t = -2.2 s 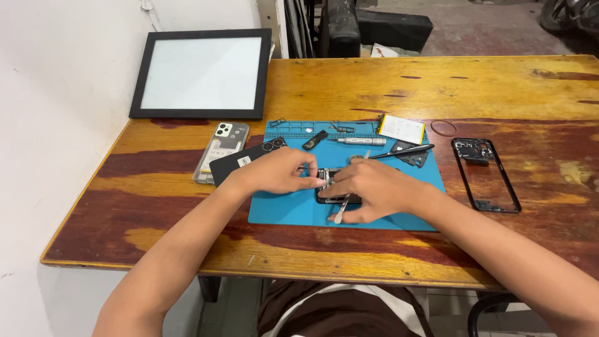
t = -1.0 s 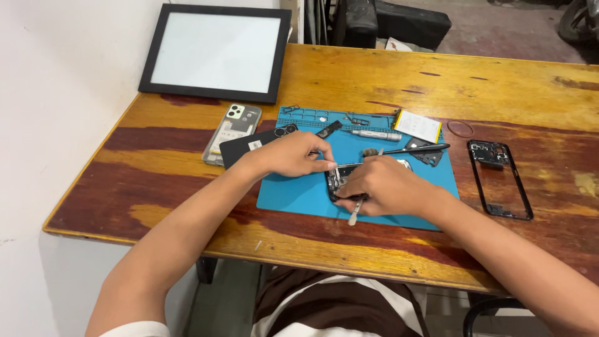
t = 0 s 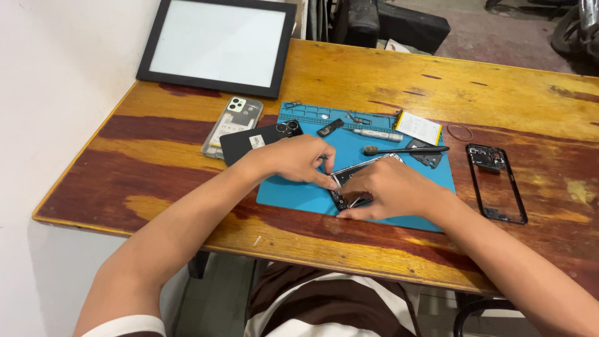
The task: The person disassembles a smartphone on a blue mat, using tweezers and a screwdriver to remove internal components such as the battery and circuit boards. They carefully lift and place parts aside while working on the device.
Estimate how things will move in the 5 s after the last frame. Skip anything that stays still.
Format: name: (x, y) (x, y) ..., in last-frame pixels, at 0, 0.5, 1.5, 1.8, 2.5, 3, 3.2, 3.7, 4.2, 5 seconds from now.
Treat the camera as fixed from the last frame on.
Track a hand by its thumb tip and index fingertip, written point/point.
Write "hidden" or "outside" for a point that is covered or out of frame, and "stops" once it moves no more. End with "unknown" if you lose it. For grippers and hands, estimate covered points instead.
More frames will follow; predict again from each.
open smartphone chassis: (367, 182) (366, 178) (369, 186) (369, 185) (360, 169) stops
metal pry tool: (358, 199) (357, 200) (381, 189) (386, 192) (378, 191) (375, 197) (373, 199) (391, 192) (383, 203) (395, 160)
left hand: (332, 193)/(322, 173) (328, 188)/(322, 171) (342, 221)/(354, 206) (344, 221)/(351, 205) (340, 209)/(349, 190) (338, 206)/(346, 196) (337, 205)/(345, 196) (336, 202)/(350, 201) (340, 206)/(352, 201) (342, 205)/(355, 201)
right hand: (344, 219)/(345, 199) (345, 214)/(341, 201) (379, 229)/(380, 199) (377, 230)/(395, 195) (373, 217)/(364, 195) (364, 212)/(349, 200) (367, 212)/(350, 204) (381, 209)/(367, 199) (385, 215)/(366, 204) (385, 159)/(396, 165)

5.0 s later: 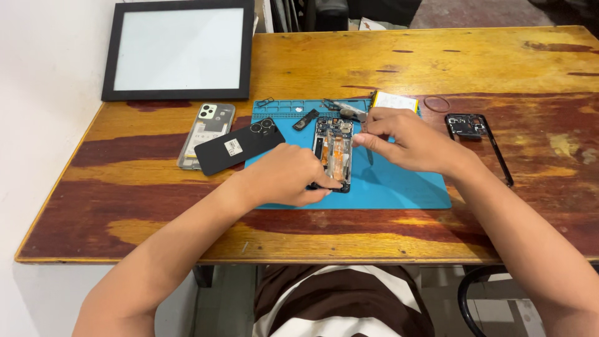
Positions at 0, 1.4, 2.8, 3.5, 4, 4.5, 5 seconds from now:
metal pry tool: (368, 142) (357, 193) (357, 197) (365, 185) (374, 164) (358, 177) (347, 186)
left hand: (323, 195)/(335, 189) (326, 192)/(330, 184) (316, 200)/(315, 184) (321, 202)/(329, 187) (322, 193)/(323, 180) stops
right hand: (357, 143)/(370, 146) (361, 190)/(340, 191) (365, 205)/(337, 195) (368, 194)/(346, 187) (366, 178)/(366, 167) (360, 190)/(351, 176) (353, 195)/(336, 184)

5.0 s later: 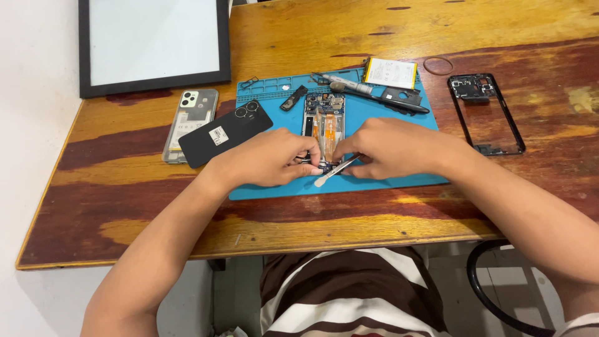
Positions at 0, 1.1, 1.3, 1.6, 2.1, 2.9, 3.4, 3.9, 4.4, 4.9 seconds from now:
metal pry tool: (344, 165) (338, 174) (340, 174) (336, 177) (345, 155) (347, 155) (347, 156) (345, 160) (341, 174) (342, 163)
right hand: (351, 175)/(332, 164) (342, 182)/(343, 167) (346, 185)/(344, 169) (341, 186)/(344, 169) (350, 163)/(342, 149) (350, 163)/(344, 154) (350, 162)/(343, 155) (349, 173)/(341, 166) (343, 184)/(355, 169) (346, 172)/(339, 169)

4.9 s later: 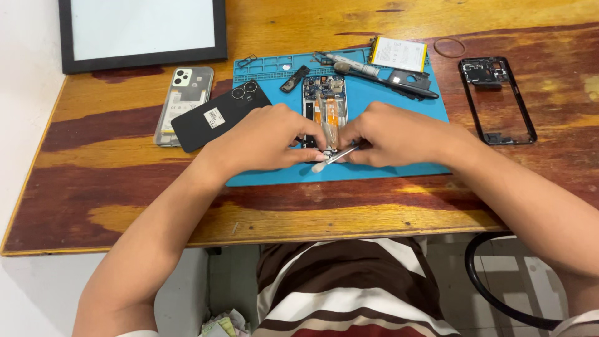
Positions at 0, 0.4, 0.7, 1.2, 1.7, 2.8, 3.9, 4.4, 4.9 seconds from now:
metal pry tool: (345, 152) (351, 142) (352, 138) (354, 136) (365, 145) (374, 163) (374, 161) (371, 165) (364, 172)
small black phone component: hidden (301, 138) (302, 140) (298, 149) (306, 153) (323, 166) (319, 159) (315, 158) (312, 158)
left hand: (321, 162)/(322, 151) (319, 157)/(327, 147) (323, 161)/(328, 152) (310, 167)/(313, 160) (318, 176)/(335, 158) (332, 171)/(344, 157) (331, 168)/(341, 157) (326, 167)/(332, 158) (325, 168)/(327, 159)
right hand: (349, 161)/(343, 157) (346, 160)/(354, 155) (344, 160)/(354, 152) (345, 157)/(356, 151) (374, 153)/(358, 152) (378, 174)/(359, 162) (383, 171)/(358, 169) (385, 169)/(352, 163) (374, 173)/(346, 163)

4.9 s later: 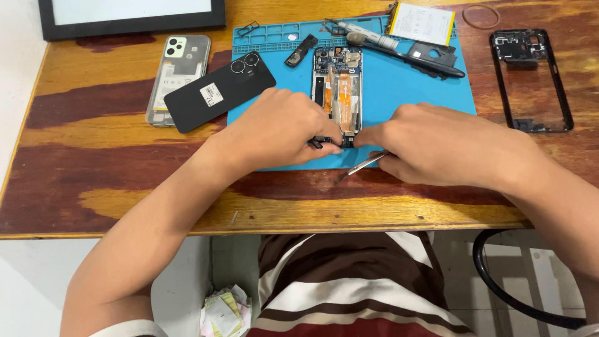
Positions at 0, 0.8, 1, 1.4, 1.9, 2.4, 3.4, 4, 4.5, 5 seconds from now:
metal pry tool: (376, 158) (372, 146) (375, 154) (369, 161) (368, 155) (368, 160) (374, 130) (378, 87) (376, 89) (372, 100)
small black phone component: (319, 141) (315, 141) (316, 140) (314, 141) (313, 151) (301, 144) (308, 150) (313, 161) (317, 176) (311, 176)
left hand: (334, 153)/(336, 143) (323, 146)/(336, 135) (324, 147)/(336, 138) (327, 155)/(334, 141) (329, 149)/(319, 152) (310, 148)/(332, 144) (313, 149)/(333, 148) (314, 158)/(346, 154) (313, 168)/(346, 153) (308, 174)/(348, 149)
right hand: (387, 160)/(356, 147) (381, 152)/(350, 137) (384, 155)/(346, 146) (381, 165)/(348, 158) (381, 162)/(359, 160) (381, 162)/(369, 162) (392, 137)/(368, 125) (368, 102)/(381, 97) (360, 118)/(377, 116) (358, 125)/(369, 122)

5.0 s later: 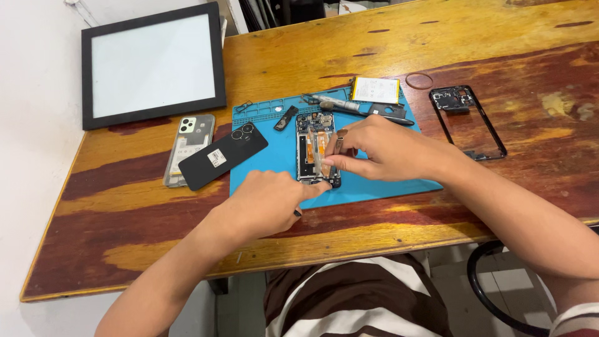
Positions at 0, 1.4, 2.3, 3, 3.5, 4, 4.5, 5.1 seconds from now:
metal pry tool: (338, 146) (364, 183) (364, 201) (361, 168) hidden hidden hidden hidden
black-handled brush: (367, 114) (367, 114) (367, 114) (367, 114) (362, 120) (368, 119) (376, 142) (371, 167)
small black phone component: (298, 213) (290, 211) (288, 211) (290, 183) (301, 184) (304, 178) (302, 176) (301, 174)
left hand: (294, 211)/(327, 187) (283, 213)/(328, 189) (282, 214)/(326, 189) (307, 189)/(320, 169) (322, 190)/(322, 181) (327, 188)/(324, 181) (324, 179)/(321, 176) (323, 178)/(320, 176)
right hand: (328, 166)/(339, 163) (353, 194)/(352, 181) (364, 205)/(369, 199) (354, 172)/(333, 148) (359, 132)/(364, 113) (374, 126)/(375, 118) (384, 141)/(374, 138) (372, 162)/(387, 171)

